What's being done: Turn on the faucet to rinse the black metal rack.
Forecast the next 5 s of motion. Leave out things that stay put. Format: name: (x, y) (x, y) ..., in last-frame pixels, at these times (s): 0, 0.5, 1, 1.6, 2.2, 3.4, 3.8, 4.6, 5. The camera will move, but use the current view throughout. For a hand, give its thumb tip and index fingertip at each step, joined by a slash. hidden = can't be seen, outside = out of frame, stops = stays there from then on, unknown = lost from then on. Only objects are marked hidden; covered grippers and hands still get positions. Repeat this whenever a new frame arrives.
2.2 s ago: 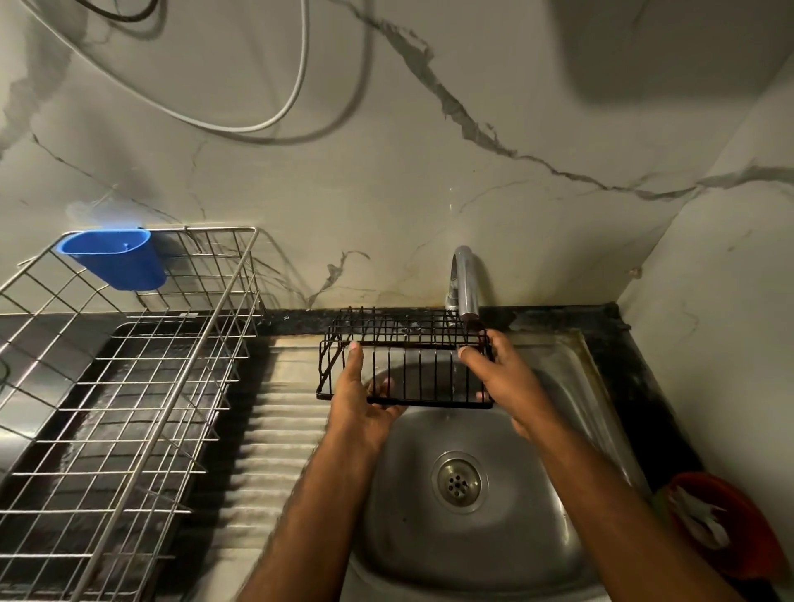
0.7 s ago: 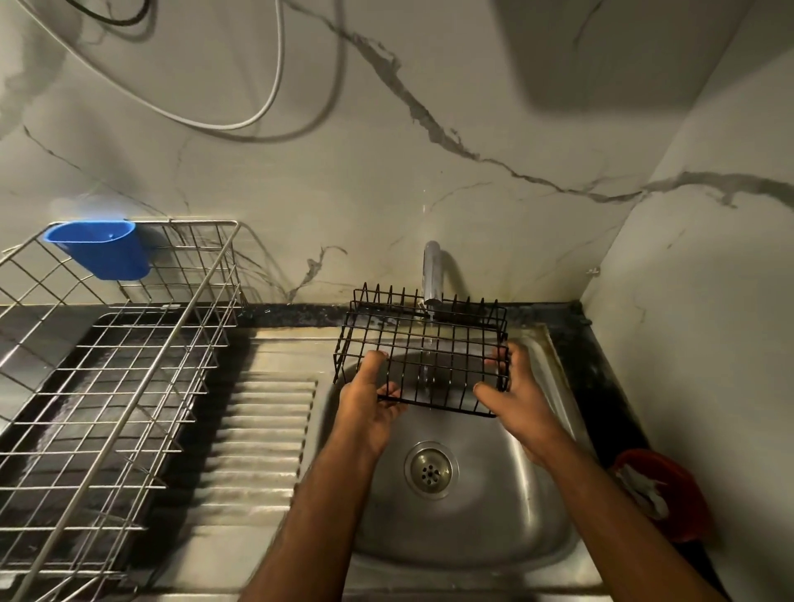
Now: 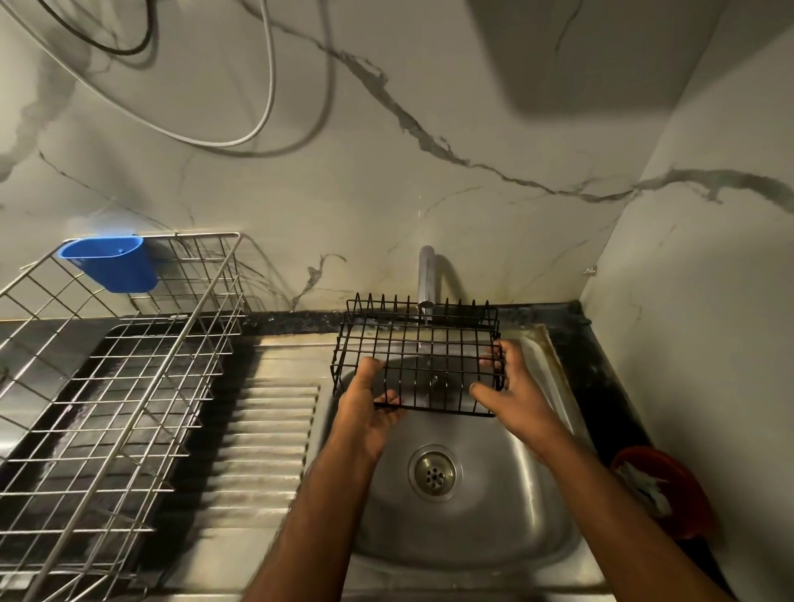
black wire rack: (418, 355) (395, 355) (423, 355) (430, 354) (393, 356) (376, 360) (407, 355) (445, 354) (425, 356)
left hand: (384, 366)/(390, 372) (361, 366)/(367, 373) (388, 361)/(394, 367) (395, 361)/(400, 367) (361, 370)/(366, 374) (345, 378)/(352, 385) (374, 363)/(378, 371) (404, 348)/(422, 368) (387, 358)/(398, 370)
right hand: (470, 384)/(493, 337) (441, 385)/(467, 338) (469, 386)/(495, 342) (476, 387)/(505, 341) (437, 387)/(465, 340) (418, 379)/(439, 332) (451, 377)/(481, 333) (482, 371)/(517, 335) (463, 377)/(491, 340)

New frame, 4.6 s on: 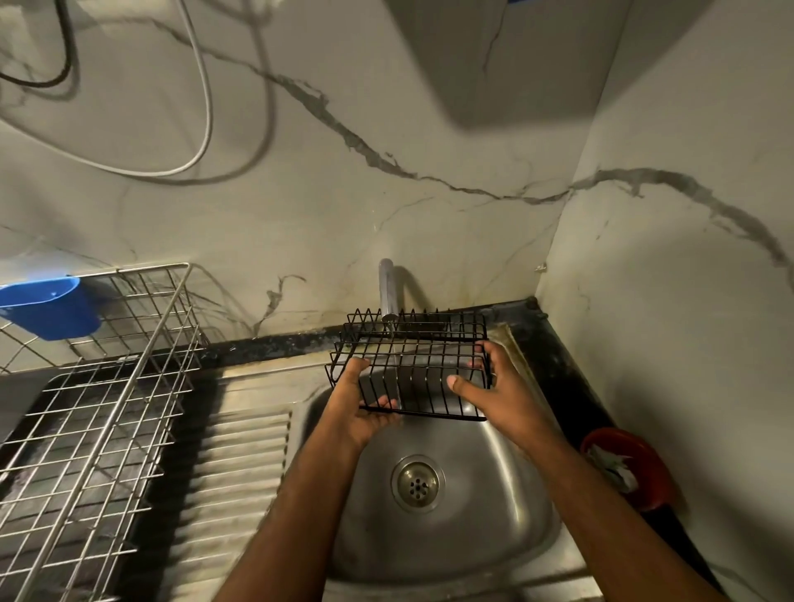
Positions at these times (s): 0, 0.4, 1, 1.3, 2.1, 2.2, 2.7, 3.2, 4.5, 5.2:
black wire rack: (413, 364) (394, 368) (374, 366) (365, 369) (343, 372) (344, 372) (383, 362) (402, 359) stops
left hand: (372, 362)/(392, 380) (356, 374)/(368, 385) (339, 372)/(354, 387) (330, 372)/(344, 389) (303, 377)/(323, 392) (306, 377)/(324, 392) (339, 355)/(357, 380) (354, 347)/(366, 365) (359, 355)/(371, 372) (360, 349)/(369, 363)
right hand: (450, 376)/(479, 337) (432, 385)/(455, 344) (413, 373)/(437, 331) (403, 373)/(426, 334) (379, 375)/(403, 332) (381, 375)/(404, 331) (423, 364)/(452, 327) (435, 344)/(455, 331) (440, 357)/(466, 335) (433, 337)/(454, 325)

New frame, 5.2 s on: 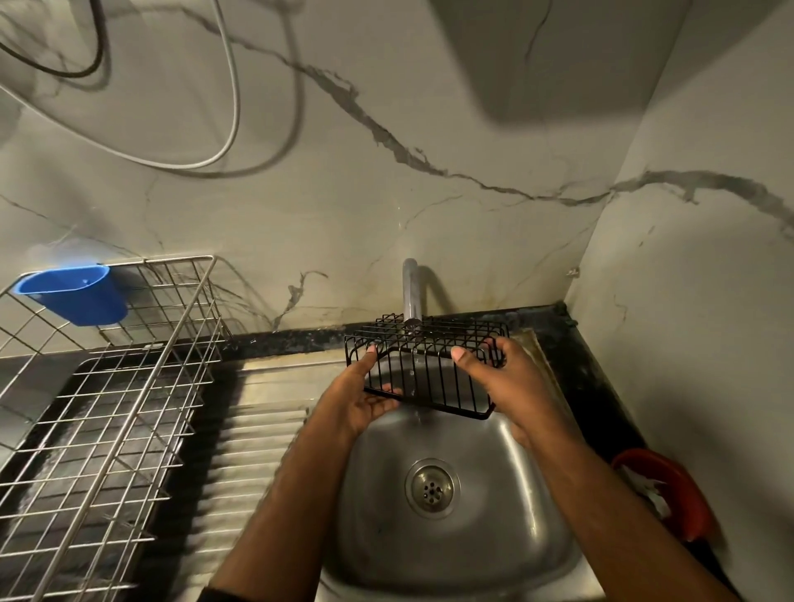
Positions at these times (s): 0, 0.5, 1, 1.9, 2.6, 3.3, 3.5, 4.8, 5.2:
black wire rack: (427, 362) (423, 362) (402, 361) (403, 363) (399, 366) (391, 362) (390, 362) (396, 368) (390, 365)
left hand: (380, 351)/(388, 366) (365, 354)/(378, 370) (331, 363)/(353, 377) (336, 357)/(362, 379) (358, 357)/(365, 380) (349, 345)/(355, 360) (347, 349)/(353, 362) (351, 349)/(362, 371) (359, 369)/(372, 385)
right hand: (457, 346)/(480, 333) (457, 342)/(486, 323) (455, 342)/(462, 338) (456, 348)/(462, 337) (458, 365)/(460, 341) (451, 336)/(450, 330) (449, 332)/(448, 328) (455, 358)/(455, 344) (452, 370)/(456, 334)

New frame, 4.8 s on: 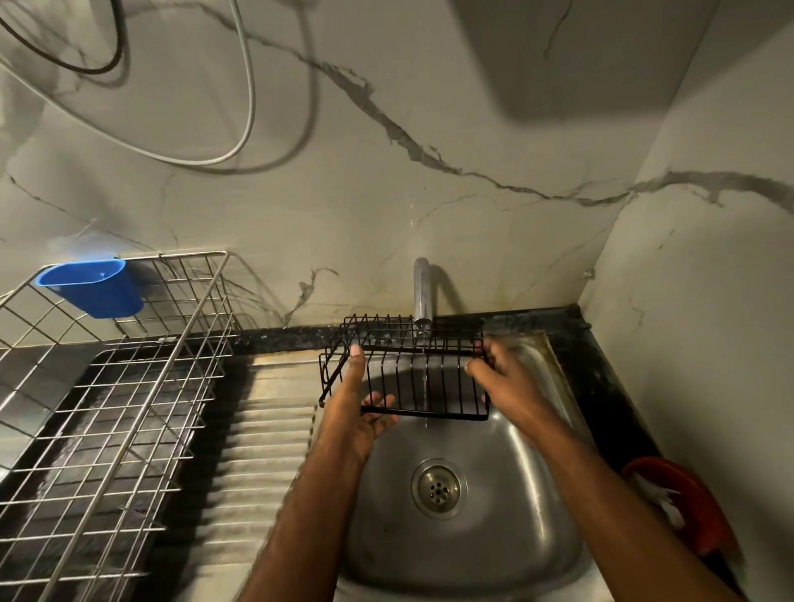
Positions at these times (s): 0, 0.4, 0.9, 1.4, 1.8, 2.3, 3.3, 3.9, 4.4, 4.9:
black wire rack: (406, 367) (399, 364) (411, 366) (448, 381) (442, 389) (462, 417) (470, 432) (465, 428) (473, 422) (458, 428)
left hand: (360, 348)/(371, 370) (368, 368)/(381, 384) (375, 373)/(389, 383) (405, 369)/(414, 384) (392, 361)/(402, 378) (410, 370)/(415, 383) (436, 355)/(416, 375) (420, 351)/(413, 344) (419, 360)/(424, 363) (415, 356)/(417, 371)
right hand: (466, 360)/(466, 345) (462, 371)/(467, 335) (474, 380)/(479, 344) (504, 371)/(536, 350) (483, 357)/(498, 349) (485, 357)/(507, 345) (479, 366)/(498, 354) (475, 375)/(489, 354) (466, 380)/(469, 362) (459, 361)/(472, 363)

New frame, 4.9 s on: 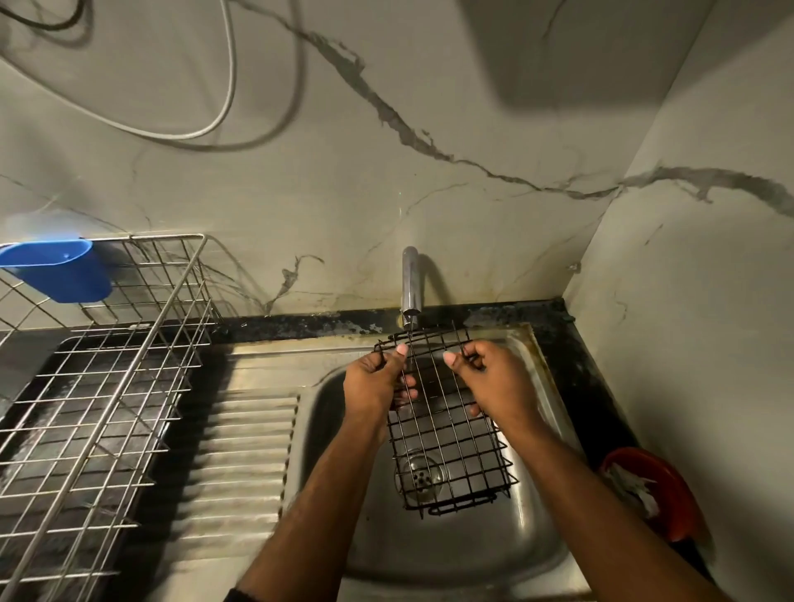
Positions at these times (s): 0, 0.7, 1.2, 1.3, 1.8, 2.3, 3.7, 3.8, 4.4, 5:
black wire rack: (444, 421) (416, 408) (390, 397) (389, 397) (386, 383) (411, 375) (444, 371) (450, 375) (465, 394) (449, 390)
left hand: (402, 348)/(404, 362) (365, 357)/(382, 357) (333, 364)/(352, 362) (335, 366)/(354, 364) (323, 372)/(342, 365) (332, 372)/(357, 365) (396, 357)/(387, 352) (417, 368)/(406, 354) (442, 370)/(446, 394) (406, 363)/(444, 380)
right hand: (447, 353)/(460, 355) (382, 370)/(387, 331) (406, 399)/(410, 360) (430, 372)/(439, 343) (376, 408)/(374, 368) (460, 343)/(496, 330) (480, 356)/(505, 321) (487, 360)/(511, 324) (487, 384)/(517, 341) (426, 456)/(425, 384)

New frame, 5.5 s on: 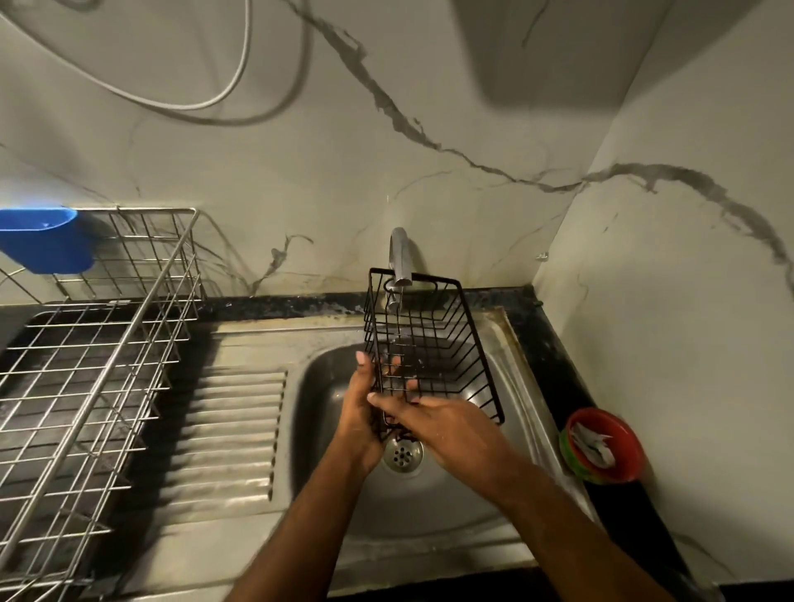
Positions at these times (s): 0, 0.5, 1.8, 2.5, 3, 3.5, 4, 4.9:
black wire rack: (427, 348) (426, 346) (425, 358) (408, 355) (395, 348) (400, 352) (402, 357) (402, 363)
left hand: (363, 355)/(405, 367) (384, 351)/(390, 371) (389, 357)/(395, 359) (377, 359)/(382, 363) (371, 360)/(372, 358) (370, 364)/(371, 369) (376, 361)/(383, 370) (366, 360)/(385, 375)
right hand: (406, 435)/(369, 389) (375, 412)/(386, 395) (385, 388)/(373, 337) (383, 361)/(396, 320) (401, 366)/(408, 370) (368, 380)/(362, 397) (370, 365)/(382, 322) (414, 319)/(402, 310)

